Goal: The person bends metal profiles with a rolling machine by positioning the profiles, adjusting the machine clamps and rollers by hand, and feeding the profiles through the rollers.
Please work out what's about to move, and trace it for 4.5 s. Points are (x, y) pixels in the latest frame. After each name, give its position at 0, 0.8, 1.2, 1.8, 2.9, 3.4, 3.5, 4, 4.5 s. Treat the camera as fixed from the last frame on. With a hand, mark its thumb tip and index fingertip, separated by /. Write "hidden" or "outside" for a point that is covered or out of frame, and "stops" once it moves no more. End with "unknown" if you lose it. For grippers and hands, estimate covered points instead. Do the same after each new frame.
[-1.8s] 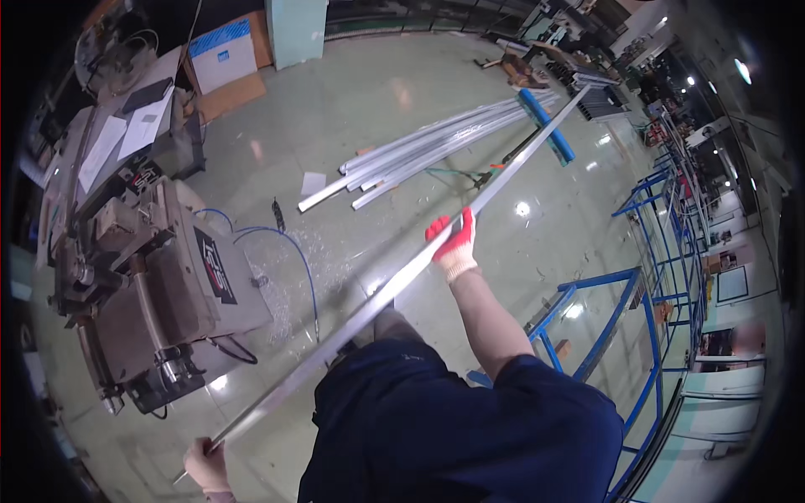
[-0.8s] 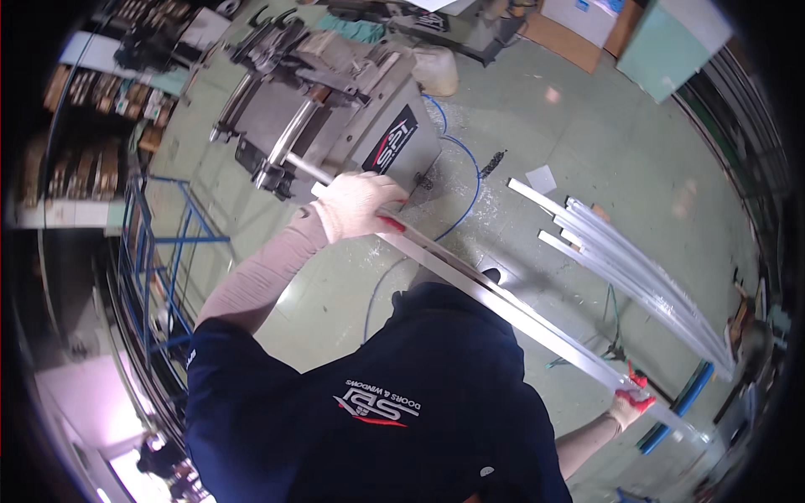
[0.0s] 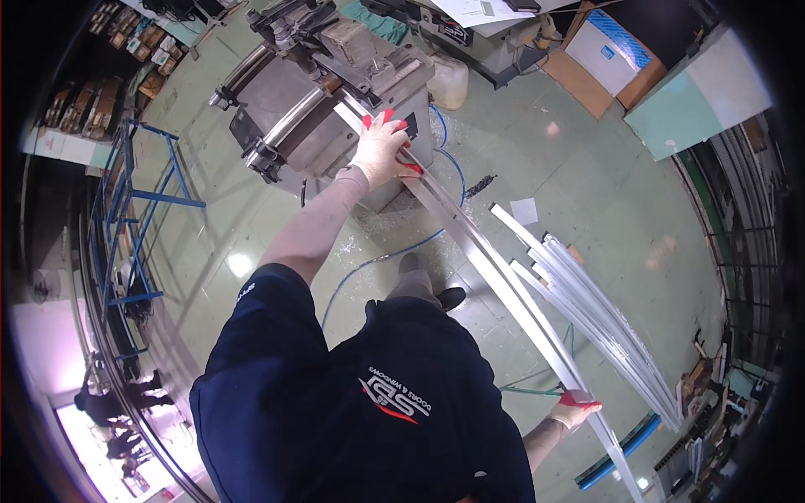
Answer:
long silver metal profile: (506, 284) (462, 213) (466, 211) (451, 194) (440, 193) (437, 189) (433, 184) stops
left hand: (413, 174)/(406, 144) (395, 144)/(364, 102) (396, 142)/(365, 101) (371, 131)/(337, 100) (322, 110)/(308, 109) (313, 105)/(301, 96) (283, 99)/(271, 93) (211, 151)/(227, 160) (246, 122)/(258, 124)
right hand: (584, 381)/(599, 388) (534, 298)/(551, 306) (542, 294)/(555, 306) (485, 229)/(490, 228) (477, 227)/(483, 229) (467, 216)/(474, 218) (466, 209)/(473, 213) stops

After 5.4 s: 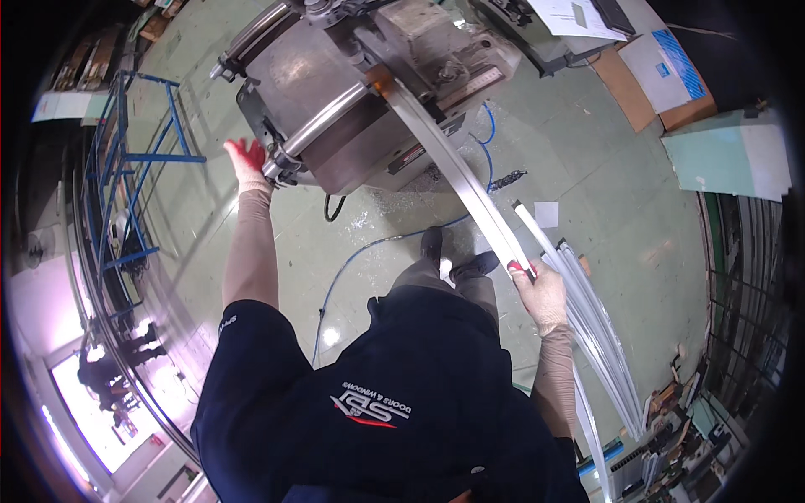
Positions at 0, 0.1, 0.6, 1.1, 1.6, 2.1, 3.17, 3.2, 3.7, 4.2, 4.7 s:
long silver metal profile: (489, 220) (496, 220) (424, 146) (424, 146) (424, 146) (424, 146) (484, 207) (482, 209) (474, 193) (483, 214) (472, 195)
left hand: (222, 141)/(240, 139) (230, 132)/(254, 129) (229, 144)/(259, 133) (260, 151)/(286, 133) (310, 106)/(317, 136) (305, 137)/(305, 145) (451, 161)/(420, 113) (451, 162)/(420, 113) (444, 146)/(409, 95) (451, 164)/(419, 116) (438, 142)/(405, 97)
right hand: (515, 271)/(525, 262) (515, 277)/(527, 264) (434, 205)/(441, 163) (233, 150)/(249, 144) (333, 193)/(342, 187) (401, 217)/(423, 210) (500, 246)/(513, 255) (499, 247)/(512, 255) (487, 223)/(503, 232) (503, 254)/(517, 260) (493, 231)/(507, 240)

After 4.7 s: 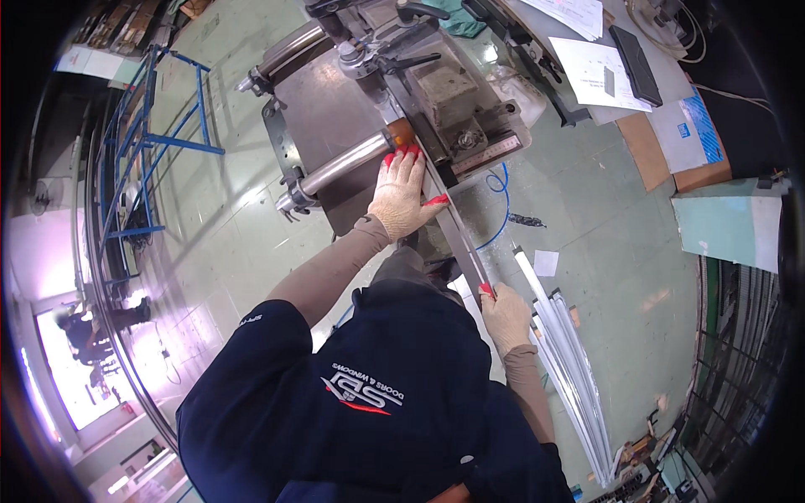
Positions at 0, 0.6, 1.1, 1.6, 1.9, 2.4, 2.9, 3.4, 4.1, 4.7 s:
long silver metal profile: (468, 258) (467, 259) (448, 218) stops
black clamp lever: (425, 10) (425, 10) (425, 10) (423, 15) (415, 6) (414, 0) outside outside outside outside
left hand: (444, 202)/(419, 152) (380, 137)/(364, 116) (337, 43)/(367, 41) (345, 40)/(368, 40) (348, 43)/(369, 44) (345, 49)/(367, 49) (313, 64)/(330, 50) (289, 48)/(338, 33) (355, 33)/(362, 25) (343, 33)/(366, 30)
right hand: (483, 291)/(495, 299) (489, 307)/(500, 300) (496, 67)/(511, 49) outside/(430, 14) outside outside (495, 62)/(503, 60) (472, 233)/(493, 220) (462, 109)/(490, 89) outside

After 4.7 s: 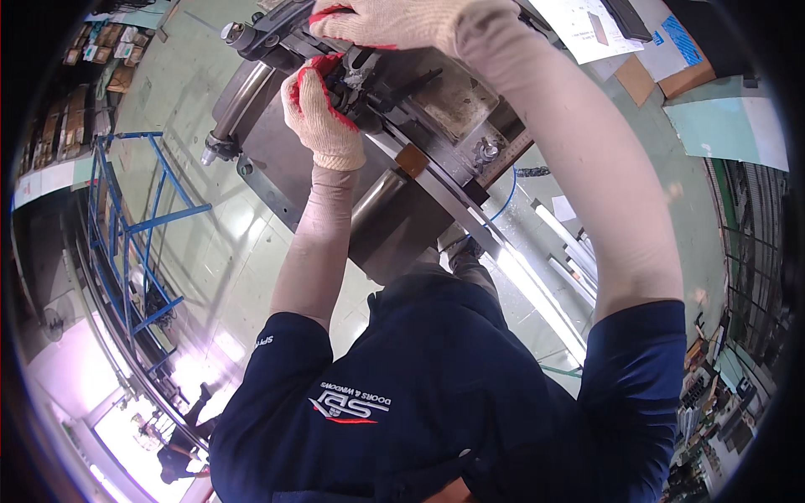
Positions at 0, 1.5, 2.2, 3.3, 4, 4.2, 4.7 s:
long silver metal profile: (506, 258) (506, 258) (506, 258) (555, 315) (547, 305) (550, 306) (544, 301)
upright steel roller with round cap: (337, 91) (324, 98) (338, 111) stops
left hand: (306, 73)/(330, 58) (333, 86)/(328, 67) (344, 165)/(318, 136) (508, 215)/(446, 182) (490, 200)/(435, 174) (489, 197)/(436, 169) (480, 196)/(433, 173)
right hand: (315, 24)/(336, 12) (385, 13)/(430, 9) (527, 167)/(578, 135) (567, 326)/(572, 322) (562, 323)/(567, 319) stops

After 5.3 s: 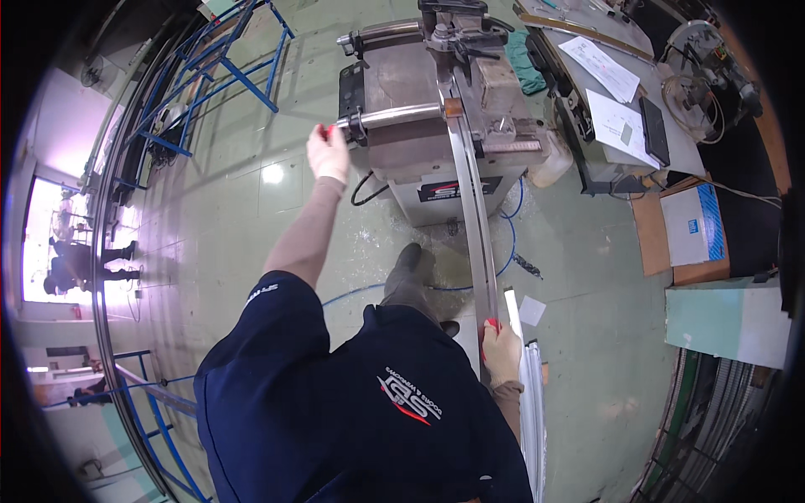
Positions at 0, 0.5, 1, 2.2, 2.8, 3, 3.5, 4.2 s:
long silver metal profile: (482, 264) (500, 219) (486, 252) (478, 244) stops
black clamp lever: hidden hidden (506, 29) (506, 29) (492, 29) (491, 29) (488, 27) (506, 31)
left hand: (336, 128)/(319, 126) (376, 118)/(373, 130) (398, 78)/(401, 71) (397, 56)/(394, 48) (462, 50)/(458, 42) stops
right hand: (490, 322)/(493, 327) (500, 312)/(506, 318) (486, 309)/(494, 323) (515, 221)/(539, 204) (481, 26)/(491, 29) (482, 25)/(492, 19) (480, 16)/(483, 5) (495, 23)/(514, 35)

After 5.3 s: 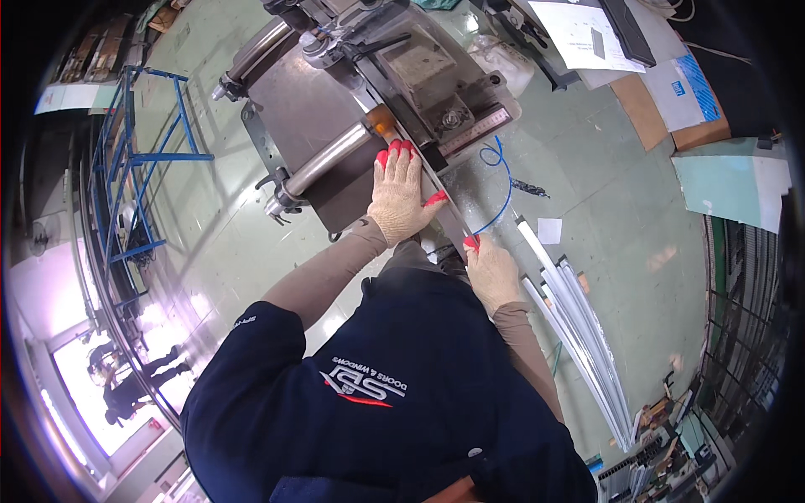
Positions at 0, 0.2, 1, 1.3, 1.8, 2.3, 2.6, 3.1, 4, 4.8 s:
long silver metal profile: (455, 226) (452, 217) (459, 232) (462, 238) (435, 220) (393, 223) stops
left hand: (442, 202)/(415, 155) (437, 189)/(411, 142) (427, 188)/(401, 141) (424, 190)/(399, 141) (439, 197)/(420, 154) (275, 266)/(282, 258) (253, 207)/(258, 197) (317, 137)/(316, 116) (253, 141)/(256, 138) (300, 102)/(306, 102)
right hand: (469, 248)/(479, 249) (463, 235)/(474, 238) (472, 256)/(483, 244) (473, 265)/(481, 264) (471, 243)/(487, 218) (469, 221)/(470, 227) (473, 215)/(466, 210) (466, 211)/(459, 201) (403, 282)/(392, 283) (307, 309)/(318, 315)

